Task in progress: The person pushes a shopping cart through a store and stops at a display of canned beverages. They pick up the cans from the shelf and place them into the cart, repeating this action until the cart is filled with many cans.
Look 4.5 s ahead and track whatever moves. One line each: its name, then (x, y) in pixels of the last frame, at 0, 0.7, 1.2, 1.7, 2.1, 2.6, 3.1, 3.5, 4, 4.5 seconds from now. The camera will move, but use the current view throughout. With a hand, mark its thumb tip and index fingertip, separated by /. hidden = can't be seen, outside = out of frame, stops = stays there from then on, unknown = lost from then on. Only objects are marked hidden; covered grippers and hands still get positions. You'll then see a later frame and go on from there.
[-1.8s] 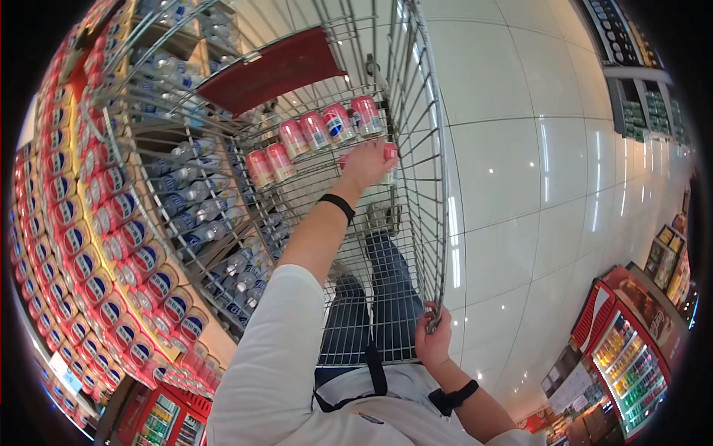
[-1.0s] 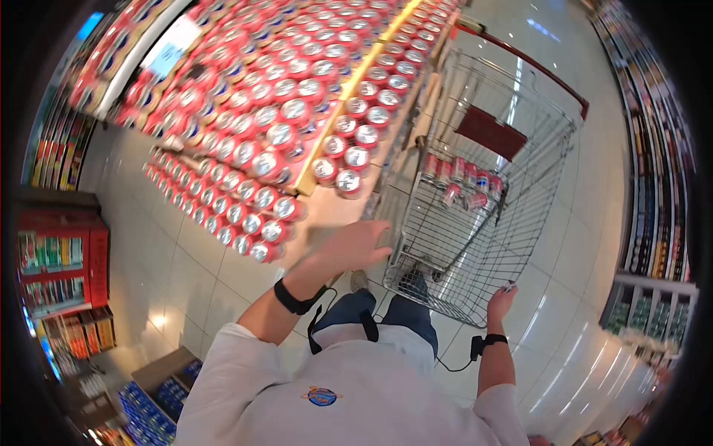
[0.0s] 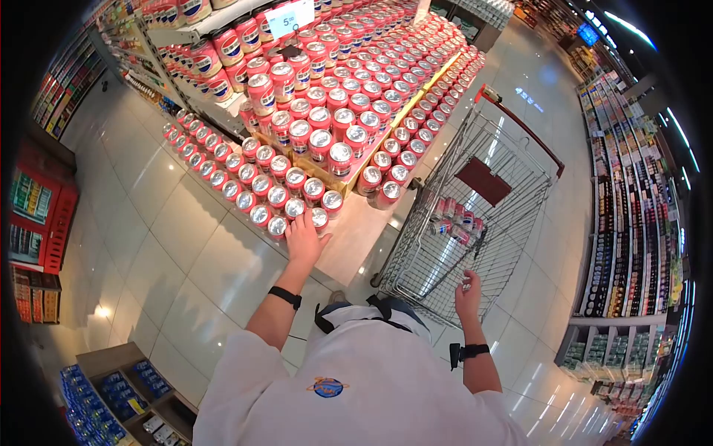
pink Pepsi can: (317, 219) (320, 222) (349, 249) (457, 270) (475, 255) (468, 258) (468, 252) stops
pink Pepsi can: hidden hidden hidden (434, 291) (455, 263) (445, 251) (445, 248) (452, 242) (448, 237) (448, 237)
left hand: (329, 236)/(308, 209) (330, 233)/(309, 210) (356, 266)/(343, 237) (462, 284)/(456, 256) (470, 259)/(466, 249) (451, 243)/(445, 241) (444, 235)/(440, 241) (450, 234)/(441, 240) (453, 247)/(445, 241) (348, 292)/(336, 271)
right hand: (459, 286)/(466, 270) (457, 295)/(460, 284) (416, 279)/(426, 252) (446, 287)/(455, 263) (468, 254)/(476, 260) (463, 252)/(469, 263) (463, 247)/(472, 257) (466, 246)/(472, 254) (445, 274)/(450, 258) (401, 308)/(408, 285)

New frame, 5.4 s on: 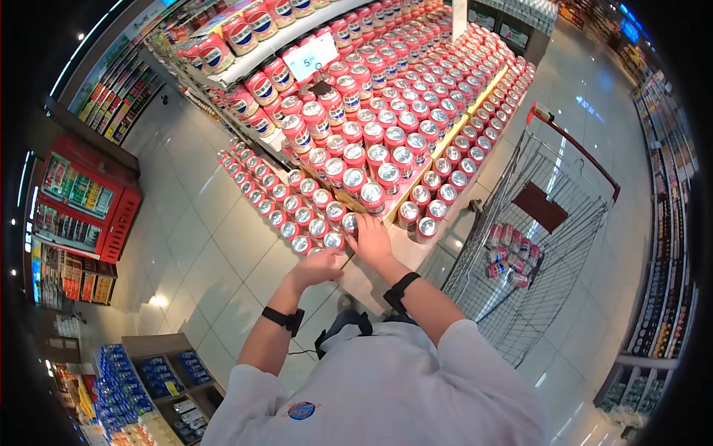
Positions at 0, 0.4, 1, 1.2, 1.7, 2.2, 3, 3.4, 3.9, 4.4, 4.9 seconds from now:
pink Pepsi can: (335, 213) (335, 213) (341, 214) (343, 213) (343, 215) (392, 314) (503, 328) (509, 294) (498, 288) (503, 279) (501, 280)
pink Pepsi can: (351, 223) (353, 223) (358, 225) (361, 225) (375, 246) (455, 354) (524, 336) (517, 296) (506, 297) (507, 294) (508, 291)
left hand: (340, 276)/(338, 257) (319, 235)/(321, 218) (336, 225)/(343, 202) (337, 226)/(346, 203) (336, 225)/(350, 201) (380, 329)/(399, 298) (497, 337)/(511, 317) (507, 302)/(509, 284) (499, 293)/(498, 280) (504, 288)/(499, 278) (504, 315)/(502, 306)
right hand: (350, 237)/(358, 213) (345, 235)/(361, 212) (346, 234)/(364, 214) (349, 237)/(364, 216) (367, 261)/(383, 234) (445, 371)/(472, 358) (520, 349)/(539, 330) (516, 303)/(526, 294) (506, 298)/(514, 296) (512, 287)/(518, 288) (513, 313)/(509, 310)

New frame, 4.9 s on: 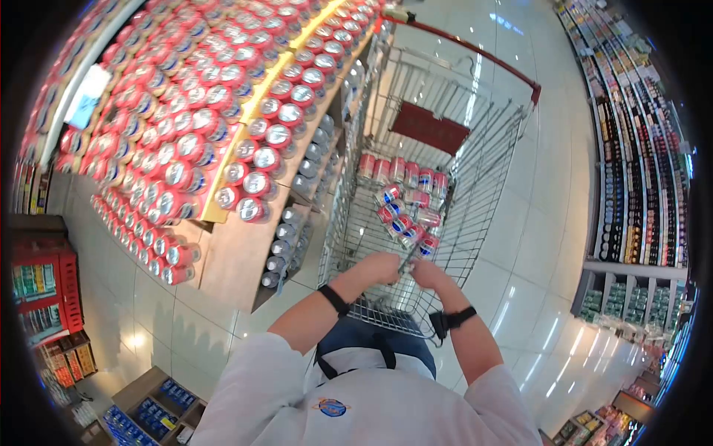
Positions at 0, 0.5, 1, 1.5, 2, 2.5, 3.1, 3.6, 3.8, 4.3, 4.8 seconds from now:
pair of pink Pepsi cans: hidden (175, 274) (175, 274) (169, 272) (175, 271) (178, 274) (163, 305) (173, 313) (193, 329) (302, 377) (371, 314)
pair of pink Pepsi cans: hidden (181, 258) (181, 258) (163, 245) (169, 244) (167, 245) (173, 243) (209, 270) (275, 297) (402, 373) (420, 340)
left hand: (395, 281)/(393, 267) (284, 362)/(271, 337) (206, 336)/(185, 308) (164, 293)/(162, 275) (172, 288)/(170, 271) (176, 291)/(174, 273) (163, 319)/(158, 295) (173, 329)/(165, 306) (196, 346)/(187, 321) (301, 394)/(309, 372) (373, 333)/(385, 299)
right hand: (412, 271)/(408, 267) (385, 342)/(392, 319) (290, 318)/(289, 294) (156, 259)/(160, 234) (163, 257)/(167, 236) (163, 258)/(168, 235) (168, 259)/(167, 233) (189, 277)/(206, 247) (257, 302)/(287, 274) (417, 378)/(416, 364) (434, 343)/(442, 327)

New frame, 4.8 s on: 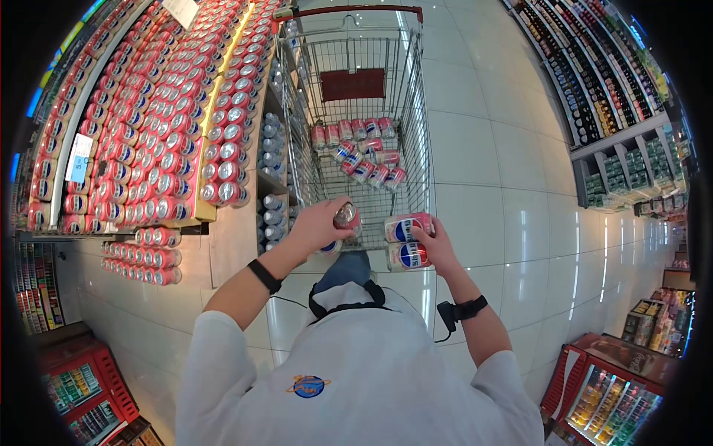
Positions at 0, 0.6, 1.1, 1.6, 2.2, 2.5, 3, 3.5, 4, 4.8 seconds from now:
metal shopping cart: (359, 139) (359, 139) (359, 139) (359, 139) (359, 139) (359, 139) (361, 132) (362, 130) (351, 125) (302, 99)
pair of pink Pepsi cans: (343, 221) (332, 172) (328, 166) (329, 156) (327, 161) (329, 168) stops
pair of pink Pepsi cans: (409, 241) (365, 207) (361, 200) (360, 200) (360, 193) (373, 190) stops
left hand: (351, 235)/(347, 201) (340, 166)/(327, 159) (336, 161)/(323, 157) (344, 173)/(331, 160) (343, 187)/(339, 179) (353, 185)/(348, 179) (326, 256)/(303, 247) (334, 255)/(321, 239) (175, 196)/(149, 189) (179, 192)/(156, 184)
right hand: (414, 228)/(420, 219) (359, 203)/(368, 189) (359, 201)/(367, 192) (361, 202)/(368, 189) (376, 196)/(374, 188) (373, 203)/(375, 190) (417, 216)/(420, 190) (432, 215)/(431, 185) (405, 197)/(411, 174) (286, 176)/(279, 165)

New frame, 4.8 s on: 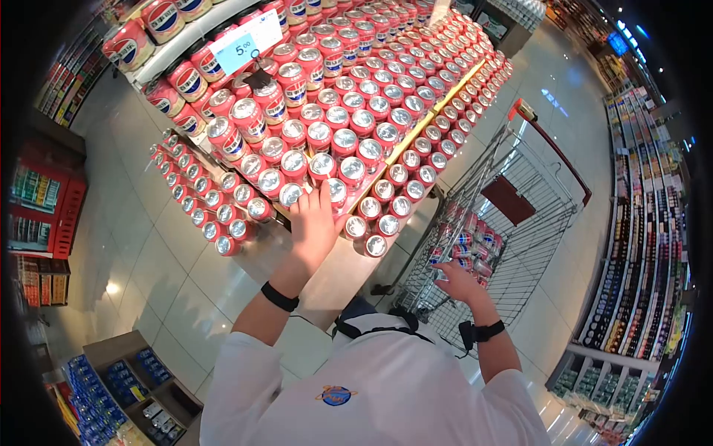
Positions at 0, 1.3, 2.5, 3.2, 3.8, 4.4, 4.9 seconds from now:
metal shopping cart: (490, 229) (514, 201) stops
pair of pink Pepsi cans: (332, 194) (332, 196) (340, 201) (328, 252) (333, 272) (330, 277) (447, 265)
pair of pink Pepsi cans: (352, 172) (352, 172) (352, 172) (353, 176) (353, 181) (357, 185) (520, 222)
left hand: (344, 216)/(325, 182) (348, 199)/(321, 183) (354, 212)/(328, 185) (346, 256)/(312, 238) (349, 276)/(318, 261) (343, 283)/(313, 268) (457, 278)/(444, 247)
right hand: (439, 284)/(436, 266) (461, 261)/(453, 257) (382, 194)/(374, 155) (357, 196)/(350, 159) (357, 200)/(347, 164) (363, 207)/(352, 167) (508, 238)/(526, 212)

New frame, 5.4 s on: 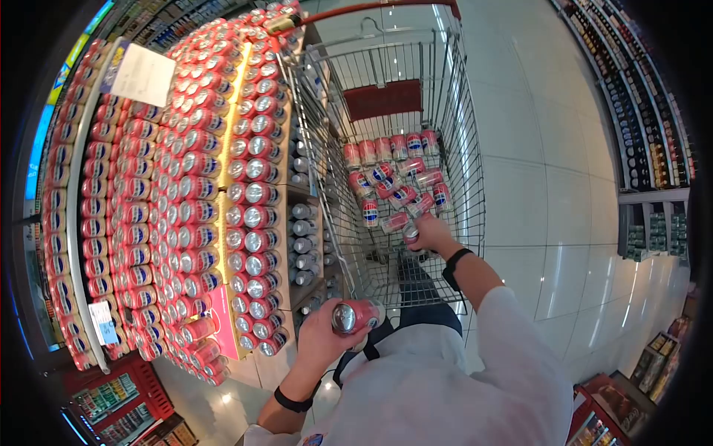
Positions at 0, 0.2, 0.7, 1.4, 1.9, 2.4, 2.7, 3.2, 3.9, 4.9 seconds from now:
pair of pink Pepsi cans: (356, 319) (358, 296) (340, 299) (356, 290) (363, 285) (375, 272) (409, 251) (412, 240) (430, 233) (405, 212)
pair of pink Pepsi cans: (412, 235) (388, 249) (388, 241) (378, 236) (378, 236) (378, 236) (378, 236) (378, 236) (378, 236) hidden
left hand: (367, 331)/(338, 302) (365, 314)/(339, 291) (345, 321)/(320, 299) (360, 310)/(335, 287) (365, 303)/(340, 281) (379, 289)/(355, 265) (413, 265)/(394, 240) (417, 250)/(406, 229) (434, 235)/(428, 220) (310, 319)/(300, 302)
right hand: (410, 249)/(417, 228) (395, 264)/(396, 249) (369, 252)/(371, 241) (394, 221)/(400, 209) (391, 237)/(398, 241) (391, 247)/(392, 248) (406, 242)/(408, 243) (436, 237)/(438, 238) (437, 250)/(428, 248) (415, 232)/(411, 228)

